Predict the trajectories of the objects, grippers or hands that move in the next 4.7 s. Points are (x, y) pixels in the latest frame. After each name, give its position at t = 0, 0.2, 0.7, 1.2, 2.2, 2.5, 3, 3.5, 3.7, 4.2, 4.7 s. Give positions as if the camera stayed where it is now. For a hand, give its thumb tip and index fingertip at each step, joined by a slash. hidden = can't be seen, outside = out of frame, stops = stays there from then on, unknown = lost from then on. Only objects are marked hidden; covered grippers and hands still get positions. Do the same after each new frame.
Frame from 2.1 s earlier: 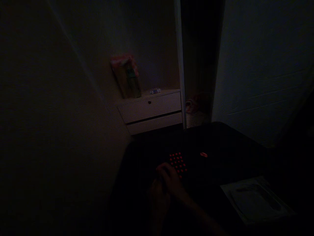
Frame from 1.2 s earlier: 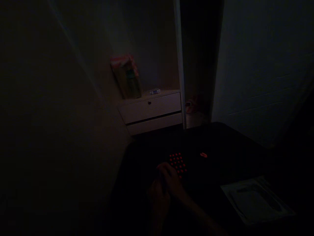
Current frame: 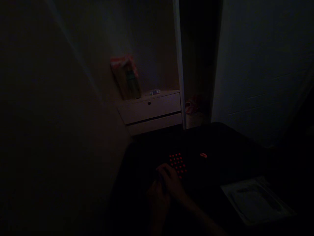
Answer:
left hand: (165, 185)/(165, 179) (166, 185)/(166, 180) (165, 186)/(165, 179) (165, 185)/(164, 176) (164, 185)/(161, 176) (165, 184)/(161, 174) (165, 185)/(165, 178) stops
right hand: (159, 168)/(157, 171) (160, 167)/(157, 171) (159, 169)/(158, 170) (159, 169)/(158, 171) (160, 167)/(160, 173) (161, 167)/(164, 174) (160, 168)/(160, 174) stops

